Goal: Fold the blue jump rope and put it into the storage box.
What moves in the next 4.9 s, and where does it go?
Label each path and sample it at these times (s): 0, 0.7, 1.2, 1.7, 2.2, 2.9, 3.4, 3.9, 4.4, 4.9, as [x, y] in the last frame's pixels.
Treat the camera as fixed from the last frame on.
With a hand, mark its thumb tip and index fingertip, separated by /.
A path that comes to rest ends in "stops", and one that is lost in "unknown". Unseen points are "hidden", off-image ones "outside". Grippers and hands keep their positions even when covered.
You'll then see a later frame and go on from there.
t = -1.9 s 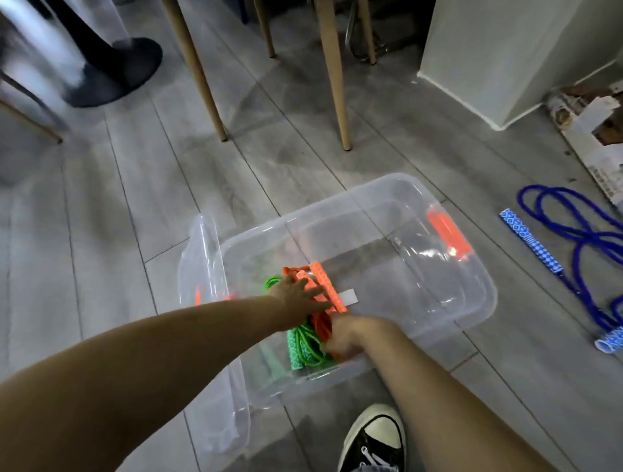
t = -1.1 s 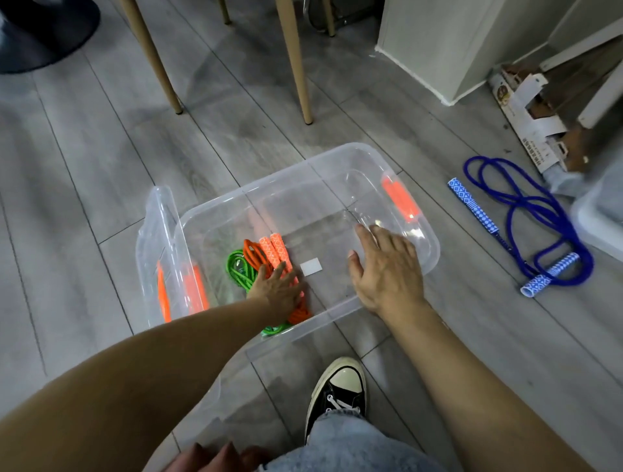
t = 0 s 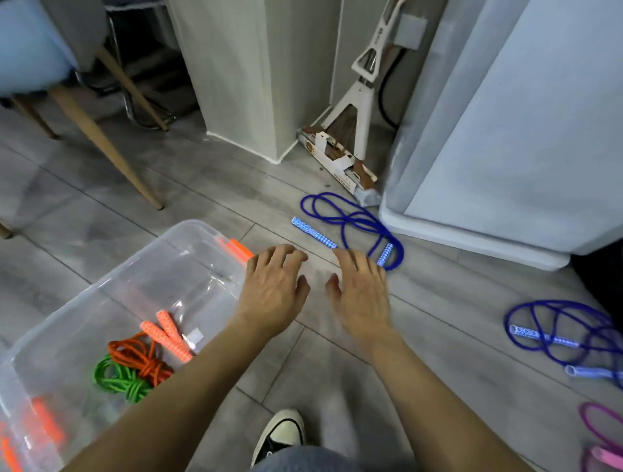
blue jump rope with patterned handles: [349, 224] [349, 224] [350, 234] [357, 258] [364, 273] [360, 305] [366, 310] [391, 324] [451, 365] outside
left hand: [304, 279]/[305, 261] [343, 271]/[346, 252] [323, 266]/[329, 250] [347, 327]/[352, 316] [368, 282]/[374, 274] [376, 317]/[371, 315] [378, 310]/[381, 310] [393, 242]/[402, 243] outside outside
right hand: [338, 280]/[342, 255] [374, 294]/[372, 280] [386, 313]/[386, 305] [404, 353]/[409, 333] [412, 360]/[416, 341] [426, 359]/[423, 340] [409, 315]/[401, 323] [478, 395]/[483, 394] [507, 283]/[458, 297] unknown

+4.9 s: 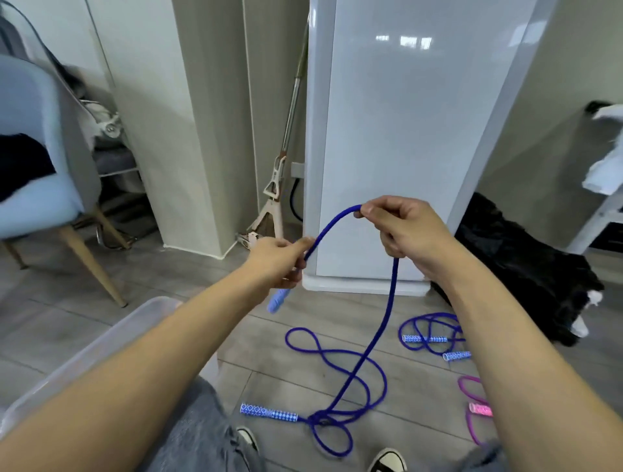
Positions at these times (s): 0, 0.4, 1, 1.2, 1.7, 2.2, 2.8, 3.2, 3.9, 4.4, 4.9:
blue jump rope with patterned handles: [350, 365] [351, 362] [347, 333] [349, 326] [339, 300] [322, 294] [333, 284] [333, 292] [304, 263] [341, 266] [324, 257]
left hand: [311, 240]/[305, 258] [331, 241]/[339, 258] [293, 225]/[310, 233] [323, 234]/[342, 240] [339, 234]/[352, 245] [271, 202]/[284, 199] [332, 233]/[341, 244] [347, 244]/[351, 260] [302, 222]/[311, 230] [343, 236]/[355, 241] [316, 221]/[327, 229]
right hand: [367, 208]/[359, 219] [359, 218]/[357, 228] [388, 238]/[379, 254] [372, 235]/[359, 249] [343, 244]/[338, 265] [344, 279]/[344, 307] [348, 244]/[346, 254] [353, 239]/[353, 252] [386, 234]/[383, 256] [350, 239]/[339, 249] [342, 249]/[340, 270]

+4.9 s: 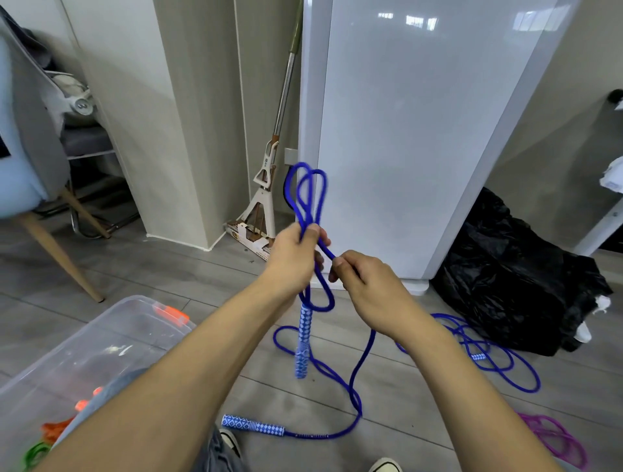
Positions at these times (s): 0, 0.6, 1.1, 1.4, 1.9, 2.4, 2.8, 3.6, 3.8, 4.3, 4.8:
blue jump rope with patterned handles: [313, 268] [273, 256] [340, 255] [319, 236] [272, 229] [334, 254] [312, 232] [326, 231] [346, 241] [285, 217] [322, 245]
left hand: [305, 224]/[319, 234] [276, 207]/[286, 216] [344, 249]/[344, 261] [311, 226]/[315, 240] [273, 214]/[281, 219] [337, 244]/[346, 251] [310, 227]/[322, 234] [329, 233]/[334, 237] [347, 246]/[353, 251] [282, 211]/[287, 220] [329, 243]/[333, 248]
right hand: [335, 259]/[332, 284] [367, 262]/[366, 278] [353, 250]/[351, 267] [356, 248]/[360, 274] [399, 250]/[394, 273] [351, 250]/[345, 265] [338, 259]/[335, 282] [366, 257]/[364, 274] [363, 254]/[359, 271] [371, 258]/[371, 284] [381, 236]/[374, 264]

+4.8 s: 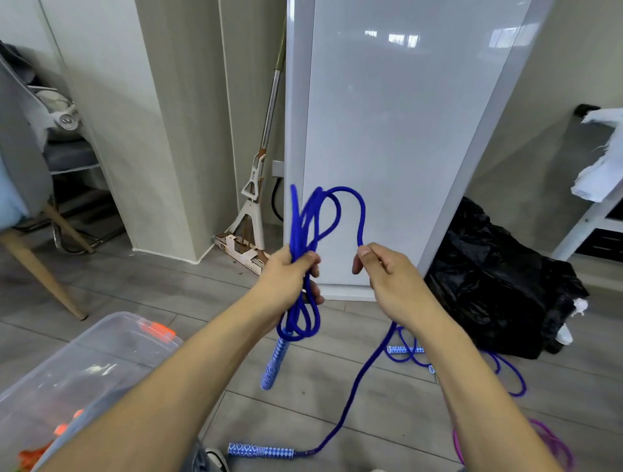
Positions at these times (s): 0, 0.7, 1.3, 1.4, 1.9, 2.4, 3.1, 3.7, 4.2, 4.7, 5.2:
blue jump rope with patterned handles: [306, 258] [318, 253] [210, 225] [235, 228] [328, 260] [286, 258] [413, 319] [307, 261] [307, 291] [380, 283] [321, 302]
left hand: [312, 255]/[317, 261] [321, 251]/[325, 266] [220, 213]/[225, 222] [249, 220]/[255, 231] [335, 262]/[339, 272] [296, 270]/[288, 274] [418, 352]/[395, 318] [296, 254]/[284, 271] [298, 295]/[298, 287] [362, 287]/[361, 298] [314, 306]/[306, 304]
right hand: [362, 249]/[356, 276] [325, 269]/[325, 297] [357, 296]/[360, 321] [356, 279]/[357, 303] [345, 265]/[345, 289] [356, 277]/[358, 291] [366, 287]/[367, 295] [333, 295]/[321, 305] [342, 281]/[344, 285] [361, 283]/[370, 298] [343, 301]/[348, 308]

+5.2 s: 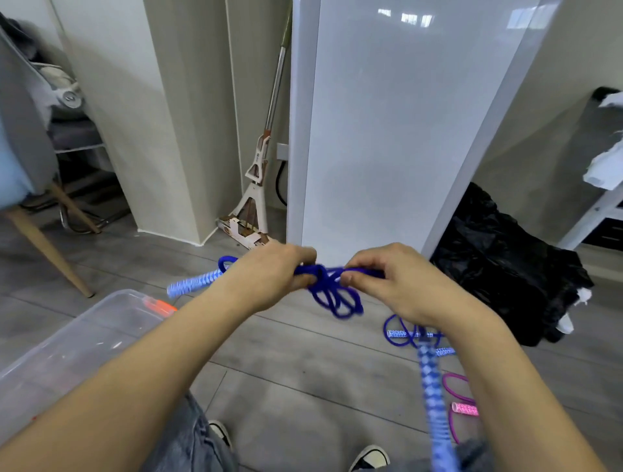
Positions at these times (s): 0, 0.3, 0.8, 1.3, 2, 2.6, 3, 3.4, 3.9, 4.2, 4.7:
blue jump rope with patterned handles: [321, 279] [354, 288] [291, 210] [296, 214] [321, 220] [307, 223] [315, 225] [310, 220] [296, 219] [277, 216] [294, 213]
left hand: [315, 284]/[306, 281] [344, 289]/[349, 303] [280, 206]/[296, 215] [297, 219]/[310, 222] [320, 240]/[332, 239] [312, 231]/[323, 232] [314, 240]/[324, 240] [307, 229]/[322, 231] [296, 220]/[307, 233] [283, 218]/[298, 215] [296, 219]/[308, 219]
right hand: [342, 279]/[348, 285] [359, 256]/[365, 262] [368, 290]/[369, 308] [341, 244]/[337, 244] [341, 229]/[346, 230] [338, 231]/[343, 237] [335, 233]/[343, 237] [339, 232]/[343, 232] [305, 251]/[309, 253] [306, 254]/[310, 268] [326, 231]/[331, 234]

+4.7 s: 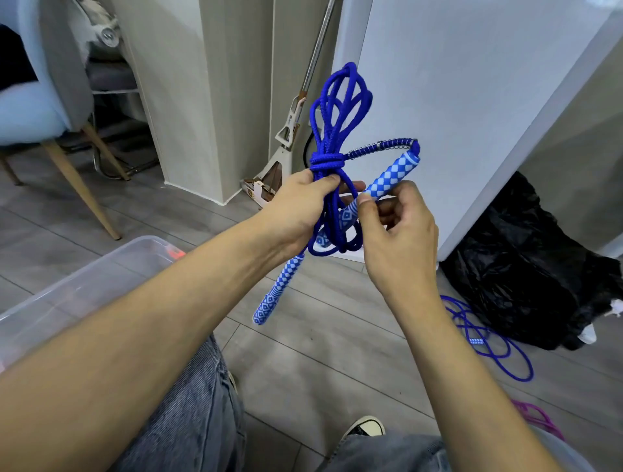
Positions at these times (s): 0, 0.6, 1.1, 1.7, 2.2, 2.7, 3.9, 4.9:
blue jump rope with patterned handles: [334, 170] [317, 173] [264, 160] [253, 180] [305, 192] [322, 212] [338, 202] [200, 218]
left hand: [334, 178]/[345, 180] [317, 167]/[334, 169] [258, 157]/[277, 152] [255, 146]/[258, 159] [314, 159]/[314, 174] [316, 189]/[321, 203] [340, 198]/[348, 200] [164, 279]/[158, 263]
right hand: [367, 193]/[371, 197] [345, 207]/[349, 194] [321, 248]/[321, 254] [324, 292]/[335, 298] [288, 286]/[295, 255] [359, 252]/[354, 218] [319, 225]/[342, 184] [219, 241]/[207, 206]

